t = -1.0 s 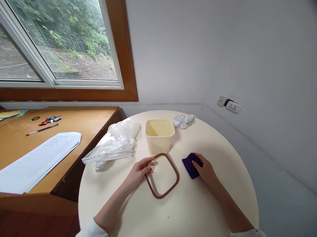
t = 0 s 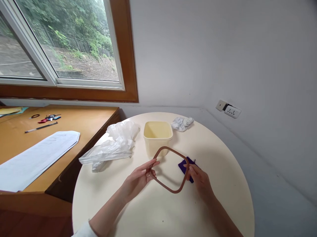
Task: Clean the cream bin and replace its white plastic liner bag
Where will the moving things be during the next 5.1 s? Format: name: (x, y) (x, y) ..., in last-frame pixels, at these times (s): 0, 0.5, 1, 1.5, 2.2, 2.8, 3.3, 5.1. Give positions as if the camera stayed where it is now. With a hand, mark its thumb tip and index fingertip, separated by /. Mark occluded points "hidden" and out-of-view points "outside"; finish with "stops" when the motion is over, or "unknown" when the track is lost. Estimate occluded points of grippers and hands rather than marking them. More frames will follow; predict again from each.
brown square bin rim ring: (169, 169) (186, 162) (187, 168) (184, 164) (205, 164) (219, 182) stops
purple cleaning cloth: (187, 169) (187, 169) (187, 169) (187, 167) (202, 164) (215, 178) stops
white plastic liner bag: (113, 144) (113, 144) (113, 144) (113, 144) (113, 144) (119, 151) (137, 190) (167, 181)
left hand: (146, 170)/(155, 160) (156, 184)/(164, 175) (157, 181)/(162, 176) (160, 183)/(164, 180) (146, 167)/(148, 168) (117, 156)/(118, 160) (130, 189)/(135, 150) (150, 184)/(153, 189)
right hand: (191, 167)/(185, 168) (199, 165)/(195, 161) (202, 168)/(205, 161) (188, 176)/(186, 167) (201, 172)/(199, 163) (192, 175)/(188, 171) (156, 173)/(153, 166) unknown

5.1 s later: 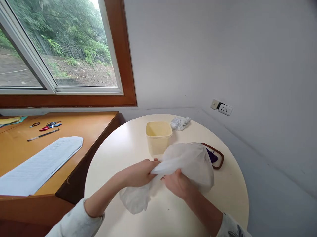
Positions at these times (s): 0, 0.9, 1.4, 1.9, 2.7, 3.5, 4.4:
white plastic liner bag: (171, 170) (177, 162) (199, 120) (190, 110) (167, 123) (160, 142) (159, 149)
left hand: (156, 173)/(159, 178) (140, 176)/(139, 175) (151, 123)/(153, 116) (160, 132)/(158, 130) (156, 116)/(158, 118) (141, 128)/(145, 128) (141, 162)/(134, 138)

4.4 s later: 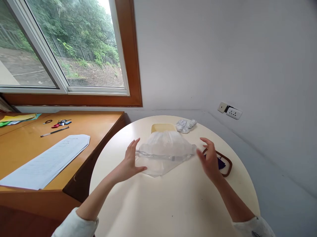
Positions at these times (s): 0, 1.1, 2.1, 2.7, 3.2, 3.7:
white plastic liner bag: (165, 153) (160, 149) (159, 151) (161, 152) (161, 151) (161, 155)
left hand: (145, 164)/(139, 139) (151, 121)/(150, 126) (149, 132)/(148, 130) (156, 147)/(150, 146) (150, 162)/(148, 161) (163, 145)/(164, 141)
right hand: (196, 150)/(200, 139) (182, 131)/(181, 131) (176, 130)/(175, 130) (173, 147)/(176, 150) (178, 152)/(182, 154) (177, 136)/(169, 136)

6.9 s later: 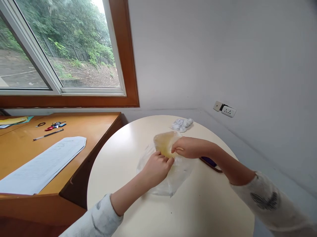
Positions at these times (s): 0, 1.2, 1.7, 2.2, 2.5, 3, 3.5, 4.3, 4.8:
white plastic liner bag: (167, 169) (167, 171) (166, 173) (166, 172) (166, 172) (167, 168) (164, 160) (161, 159) (158, 156)
cream plastic bin: (167, 151) (169, 152) (167, 153) (169, 151) (169, 152) (167, 149) (161, 146) (158, 147) (158, 147)
left hand: (167, 162)/(168, 167) (171, 165)/(159, 161) (173, 166)/(162, 162) (174, 165)/(165, 160) (176, 166)/(162, 161) (175, 159)/(161, 159) (158, 135)/(159, 137) (150, 165)/(150, 149) (132, 146)/(134, 140)
right hand: (178, 155)/(177, 159) (185, 157)/(177, 157) unknown

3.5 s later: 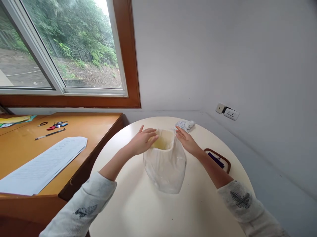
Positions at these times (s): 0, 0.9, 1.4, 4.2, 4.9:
white plastic liner bag: (165, 163) (162, 162) (159, 158) (170, 169) (171, 163)
cream plastic bin: (162, 149) (159, 149) (159, 149) (169, 156) (169, 152)
left hand: (160, 137)/(160, 139) (151, 168)/(151, 151) (133, 148)/(135, 142) (163, 170)/(158, 167) (163, 166)/(157, 144)
right hand: (176, 134)/(175, 126) (174, 145)/(174, 138) (180, 142)/(177, 139) (166, 159)/(165, 163) (213, 140)/(206, 140)

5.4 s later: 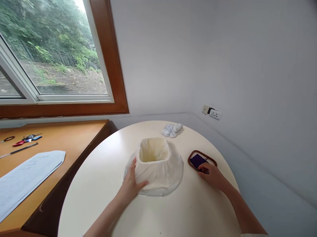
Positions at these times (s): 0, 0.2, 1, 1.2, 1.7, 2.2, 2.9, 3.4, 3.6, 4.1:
brown square bin rim ring: (202, 162) (202, 163) (203, 148) (198, 145) (197, 148) (198, 151) (194, 153) (191, 153) (189, 153) (179, 145)
white plastic liner bag: (157, 170) (157, 170) (157, 170) (157, 170) (155, 172) (153, 171) (154, 171) (156, 179) (155, 179) (155, 176)
left hand: (147, 180)/(136, 157) (146, 181)/(135, 158) (134, 173)/(133, 159) (141, 177)/(145, 161) (171, 162)/(170, 148) (159, 144)/(154, 134) (151, 145)/(149, 140) (142, 155)/(146, 153) (136, 153)/(143, 149) (146, 167)/(143, 166)
right hand: (200, 172)/(199, 171) (199, 171)/(198, 172) (205, 161)/(205, 159) (203, 161)/(202, 158) (201, 165)/(200, 162) (202, 169)/(201, 166) (198, 171)/(197, 168) (196, 171)/(195, 168) (196, 172)/(195, 168) (189, 164)/(185, 160)

